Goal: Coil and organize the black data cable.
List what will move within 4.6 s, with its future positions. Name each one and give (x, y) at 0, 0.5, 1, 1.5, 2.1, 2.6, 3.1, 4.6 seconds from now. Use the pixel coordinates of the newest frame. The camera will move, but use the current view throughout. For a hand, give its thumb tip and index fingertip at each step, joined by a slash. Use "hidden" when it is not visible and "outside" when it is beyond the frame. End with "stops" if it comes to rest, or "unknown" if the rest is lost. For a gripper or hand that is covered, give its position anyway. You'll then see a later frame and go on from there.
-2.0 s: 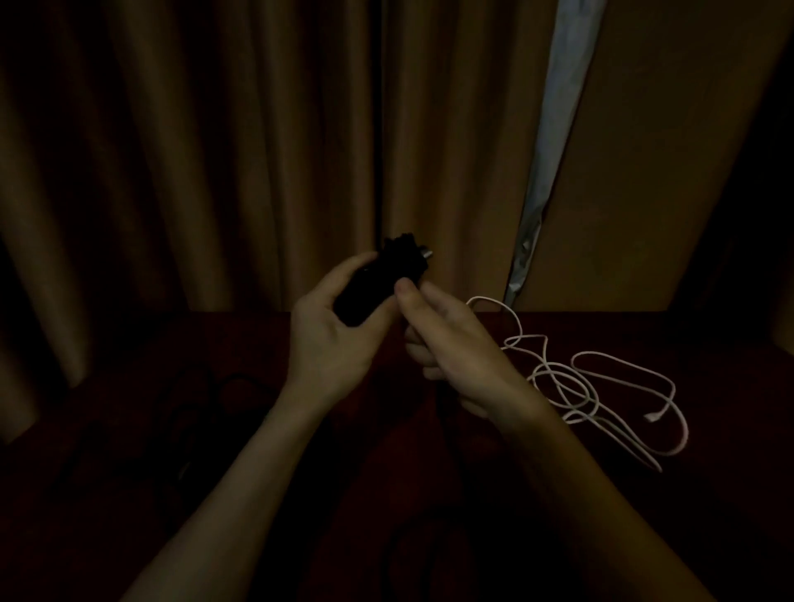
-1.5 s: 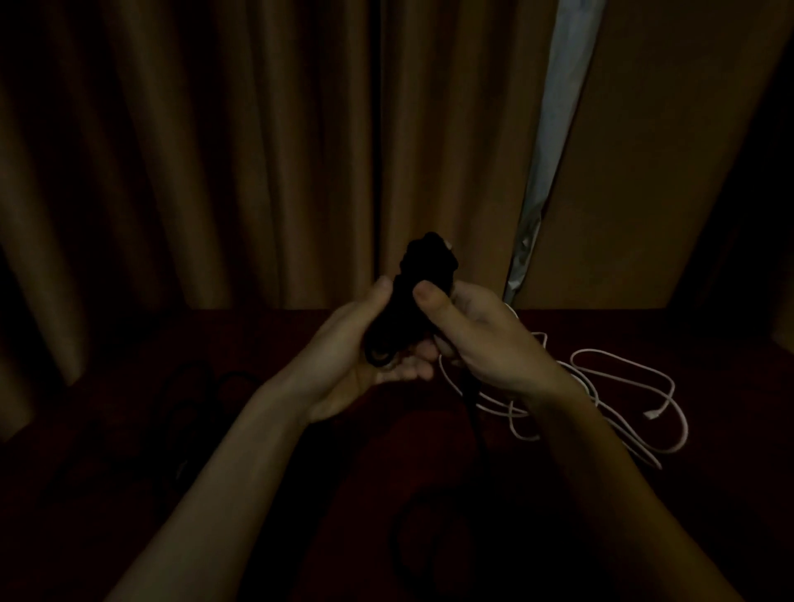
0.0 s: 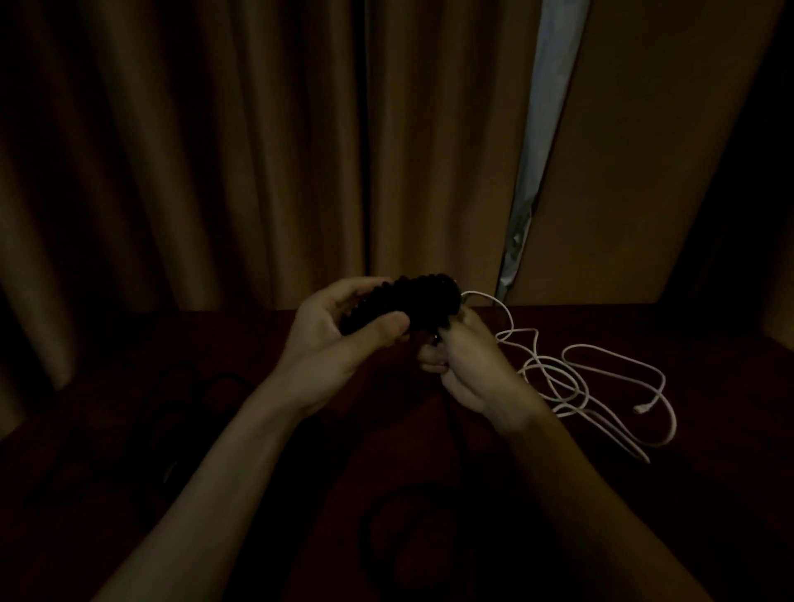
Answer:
black data cable bundle: (403, 304) (386, 302) (382, 284) (392, 303) (361, 305) (397, 296) (401, 296) (347, 296)
left hand: (405, 317)/(395, 284) (399, 320)/(380, 275) (392, 300)/(382, 258) (384, 290)/(394, 292) (377, 317)/(362, 280) (379, 269)/(415, 279) (413, 313)/(405, 273) (355, 291)/(355, 290)
right hand: (422, 310)/(414, 316) (394, 288)/(380, 315) (391, 284)/(388, 316) (388, 330)/(378, 323) (391, 318)/(377, 298) (404, 292)/(393, 304) (403, 282)/(409, 314) (490, 322)/(494, 320)

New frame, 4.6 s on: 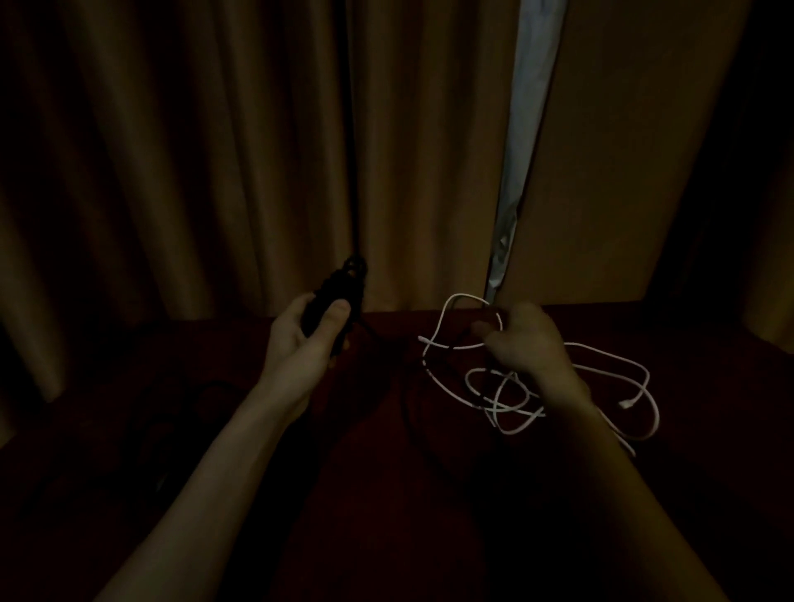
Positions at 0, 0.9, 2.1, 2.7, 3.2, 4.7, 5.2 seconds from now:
black data cable bundle: (335, 302) (368, 323) (387, 326) (368, 327) (354, 321) (362, 331) (347, 329)
left hand: (342, 297)/(343, 296) (361, 291)/(414, 300) (369, 299)/(408, 314) (372, 312)/(382, 310) (362, 305)/(365, 305) (373, 322)/(374, 312) (357, 319)/(355, 308)
right hand: (476, 324)/(480, 322) (394, 326)/(383, 312) (401, 301)/(397, 319) (395, 350)/(393, 320) (477, 314)/(463, 314) (422, 352)/(412, 340) (551, 353)/(551, 333)

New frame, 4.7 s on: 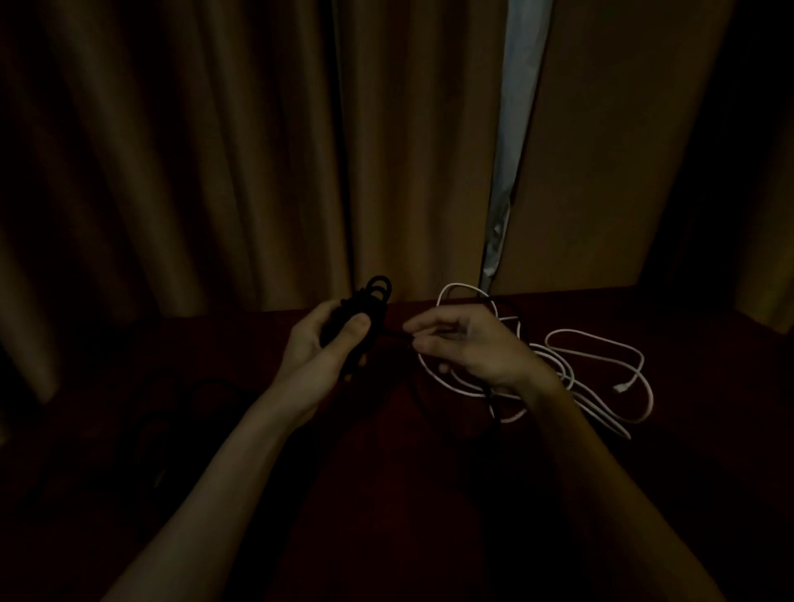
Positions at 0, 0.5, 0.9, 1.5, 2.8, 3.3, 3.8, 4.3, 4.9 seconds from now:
black data cable bundle: (356, 323) (341, 321) (356, 324) (371, 337) (383, 326) (388, 312) (378, 318) (393, 318) (366, 296)
left hand: (367, 313)/(367, 304) (351, 310)/(348, 300) (368, 314)/(365, 304) (374, 302)/(412, 310) (372, 291)/(431, 308) (403, 329)/(392, 280) (375, 301)/(409, 301) (417, 341)/(399, 279) (373, 292)/(376, 271)
right hand: (417, 342)/(407, 331) (546, 340)/(546, 320) (474, 287)/(463, 295) (389, 327)/(374, 302) (399, 293)/(410, 324) (383, 279)/(404, 330) (397, 306)/(404, 299) (394, 283)/(425, 320) (427, 262)/(430, 301)

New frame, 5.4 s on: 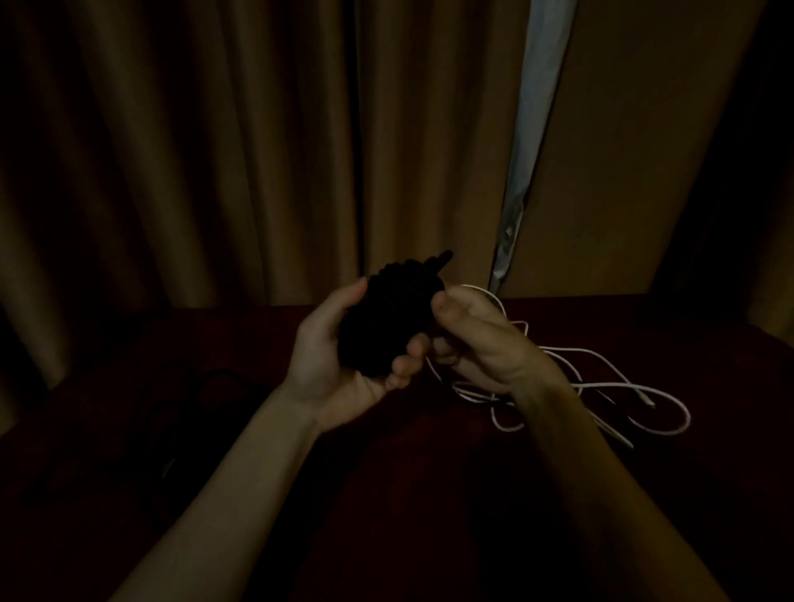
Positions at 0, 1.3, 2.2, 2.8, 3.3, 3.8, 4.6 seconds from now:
black data cable bundle: (387, 317) (401, 307) (374, 313) (373, 291) (352, 291) (331, 296) (382, 304)
white cable: (556, 379) (556, 379) (483, 414) (476, 407) (486, 396) (486, 382) (479, 399)
left hand: (369, 278)/(435, 301) (406, 309)/(398, 273) (356, 265)/(431, 294) (382, 281)/(377, 259) (338, 256)/(367, 263) (326, 269)/(330, 262) (381, 274)/(387, 271)
right hand: (427, 292)/(409, 310) (409, 297)/(419, 305) (414, 289)/(393, 310) (423, 284)/(407, 297) (452, 312)/(440, 340) (476, 328)/(470, 335) (443, 261)/(446, 306)

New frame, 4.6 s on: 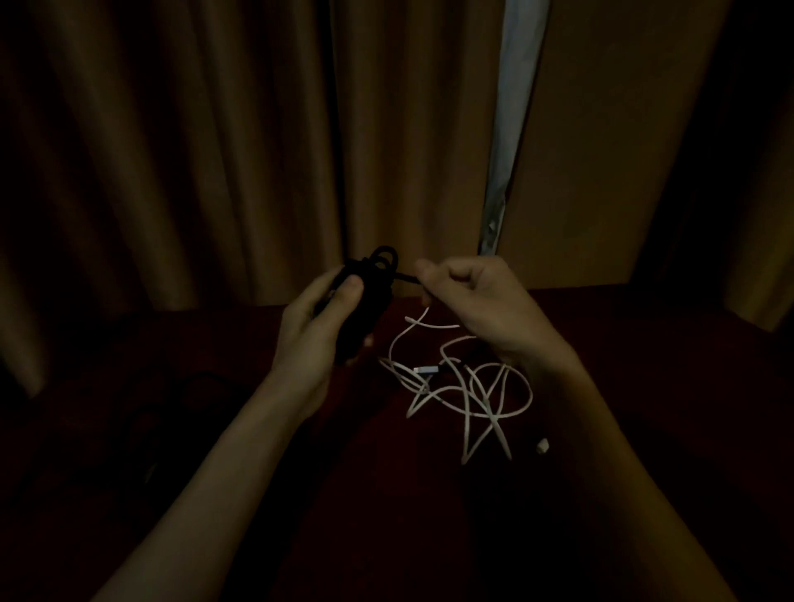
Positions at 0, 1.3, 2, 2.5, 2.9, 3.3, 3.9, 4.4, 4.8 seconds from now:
black data cable bundle: (361, 302) (337, 299) (386, 315) (366, 282) (374, 303) (354, 296) (330, 288) (339, 300) (348, 293)
left hand: (358, 271)/(366, 268) (336, 271)/(344, 268) (363, 252)/(394, 280) (399, 294)/(372, 244) (369, 272)/(408, 271) (352, 258)/(369, 250) (316, 251)/(341, 248) (334, 260)/(362, 252) (367, 282)/(378, 263)
right hand: (420, 257)/(424, 302) (380, 272)/(382, 286) (402, 264)/(387, 301) (390, 249)/(397, 289) (390, 280)/(428, 288) (389, 257)/(416, 251) (384, 259)/(387, 255) (386, 256)/(382, 252) (397, 266)/(399, 272)

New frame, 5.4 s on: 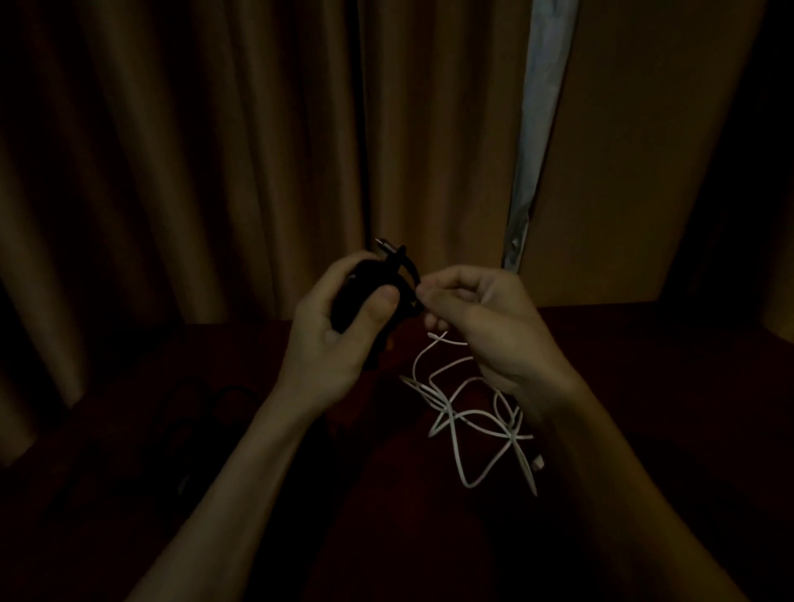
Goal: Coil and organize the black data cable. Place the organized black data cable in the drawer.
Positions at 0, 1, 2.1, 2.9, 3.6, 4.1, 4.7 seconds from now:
black data cable bundle: (371, 300) (381, 321) outside outside outside outside outside
left hand: (387, 286)/(390, 262) (416, 335)/(398, 292) outside outside unknown
right hand: (421, 290)/(417, 291) (424, 315)/(420, 303) outside outside outside outside outside

